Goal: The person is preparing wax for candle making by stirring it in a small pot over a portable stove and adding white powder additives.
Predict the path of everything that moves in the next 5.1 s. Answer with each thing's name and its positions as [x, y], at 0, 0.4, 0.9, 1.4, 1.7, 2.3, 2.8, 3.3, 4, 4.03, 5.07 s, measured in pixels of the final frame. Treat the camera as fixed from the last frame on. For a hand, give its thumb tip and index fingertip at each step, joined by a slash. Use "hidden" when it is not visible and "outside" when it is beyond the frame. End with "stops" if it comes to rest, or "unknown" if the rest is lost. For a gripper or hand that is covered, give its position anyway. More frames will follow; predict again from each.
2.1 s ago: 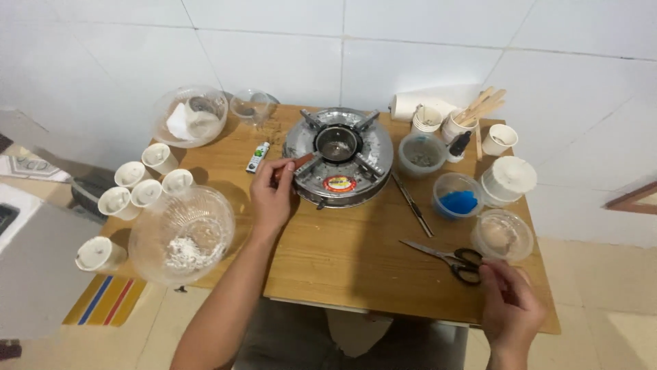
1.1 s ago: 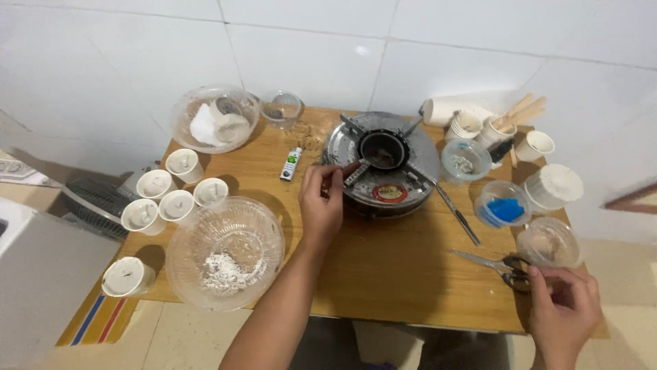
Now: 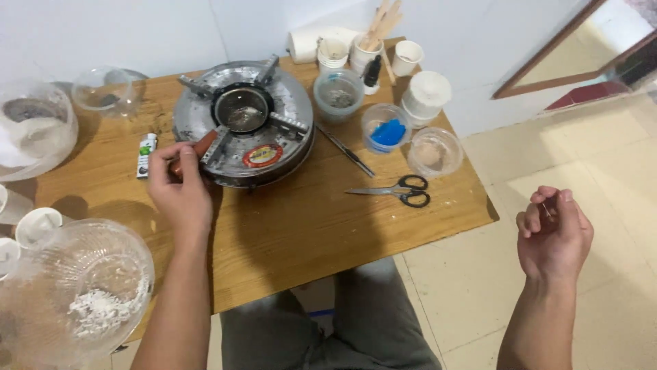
small metal pot with wooden handle: [241, 112] [234, 112] [226, 113] [227, 113] [232, 111] [232, 111] [231, 111] [231, 113] [233, 110] stops
right hand: [563, 189]/[543, 196] [394, 75]/[381, 80] [212, 68]/[213, 73] [280, 54]/[279, 44] [504, 111]/[512, 90] [528, 180]/[529, 177] [511, 173]/[511, 178] [502, 170]/[509, 153] [464, 177]/[468, 164] [462, 177]/[465, 165] [439, 182]/[441, 176]

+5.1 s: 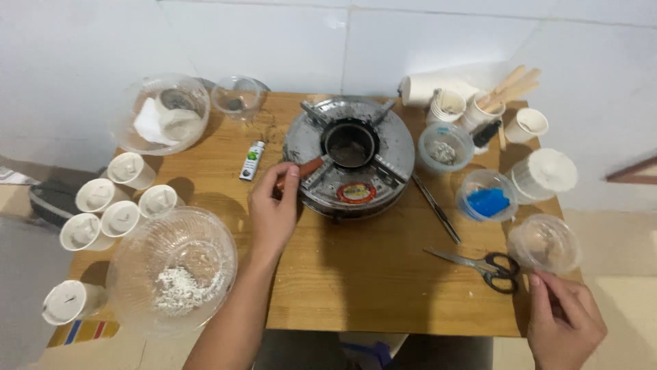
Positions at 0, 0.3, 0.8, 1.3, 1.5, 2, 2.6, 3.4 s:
right hand: [537, 276]/[542, 271] [550, 284]/[542, 283] [522, 277]/[531, 268] [450, 239]/[448, 229] [439, 264]/[432, 256] [437, 270]/[427, 262] [438, 269]/[427, 266] [488, 258]/[476, 262]

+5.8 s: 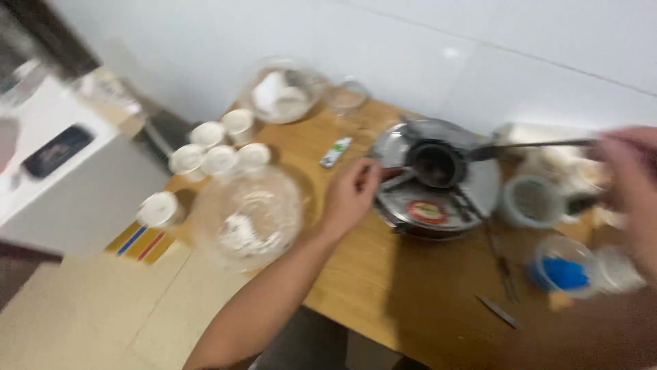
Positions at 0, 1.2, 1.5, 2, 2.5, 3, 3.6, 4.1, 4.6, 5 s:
thin dark metal spoon: [539, 146] [455, 169] [466, 162] [455, 156] [451, 156] [465, 155] [461, 162] [467, 167] [467, 168] [456, 168]
right hand: [587, 146]/[593, 139] [466, 172]/[470, 174] [475, 165]/[475, 164] [469, 158]/[472, 168] [461, 154]/[464, 156] [476, 154]/[484, 171] [472, 163]/[480, 180] [480, 165]/[493, 186] [482, 164]/[490, 181] [469, 167]/[476, 177]

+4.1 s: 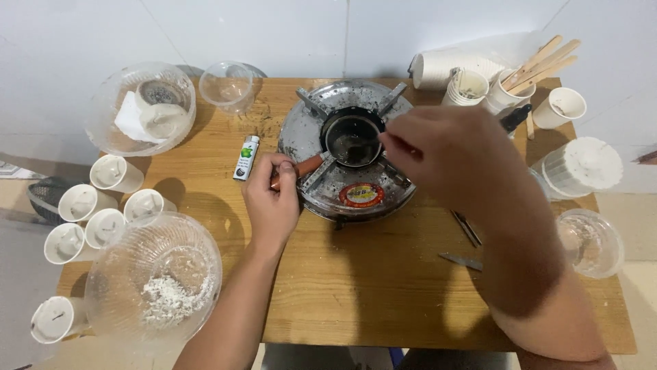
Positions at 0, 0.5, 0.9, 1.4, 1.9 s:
thin dark metal spoon: [377, 138] [377, 139] [365, 144] [364, 148] [375, 152]
right hand: [389, 133]/[410, 152] [390, 131]/[406, 147] [377, 139]/[389, 147] [374, 149]/[379, 152] [392, 154]/[390, 163]

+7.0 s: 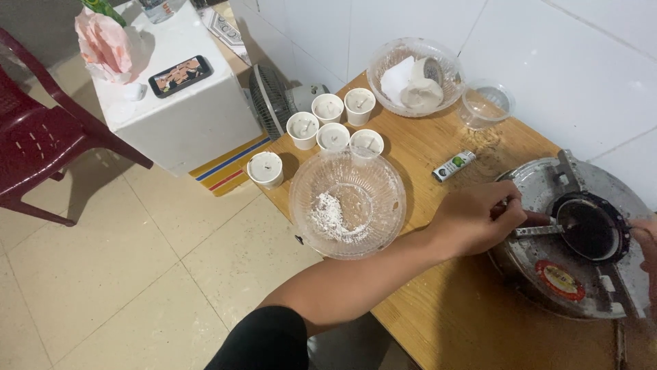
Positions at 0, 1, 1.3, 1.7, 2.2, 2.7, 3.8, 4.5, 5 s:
thin dark metal spoon: [622, 224] [613, 229] [627, 229] [640, 227] [643, 235] [626, 230] [644, 251] [651, 237] [646, 242]
right hand: [634, 230]/[625, 227] [626, 240]/[615, 227] [656, 243]/[643, 236] outside/[655, 233] outside/[652, 241] [649, 254]/[634, 237] outside/[655, 261] outside outside/[656, 262]

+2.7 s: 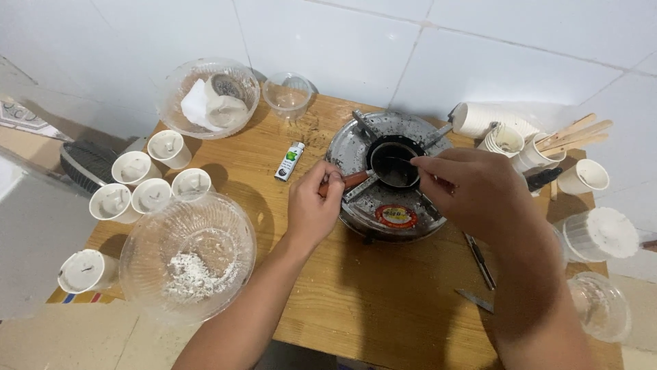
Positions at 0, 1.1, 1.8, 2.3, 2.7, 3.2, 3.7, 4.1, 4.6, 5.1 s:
thin dark metal spoon: [409, 160] [422, 172] [426, 156] [426, 161] [425, 180] [426, 169] [429, 163] [432, 180] [436, 159] [428, 178]
right hand: [428, 171]/[416, 162] [443, 178]/[433, 175] [446, 166]/[435, 159] [446, 168]/[441, 172] [444, 186]/[439, 181] [448, 173]/[438, 173] [452, 167]/[442, 166] [456, 185]/[455, 192] [460, 165]/[471, 187] [451, 180]/[473, 199]

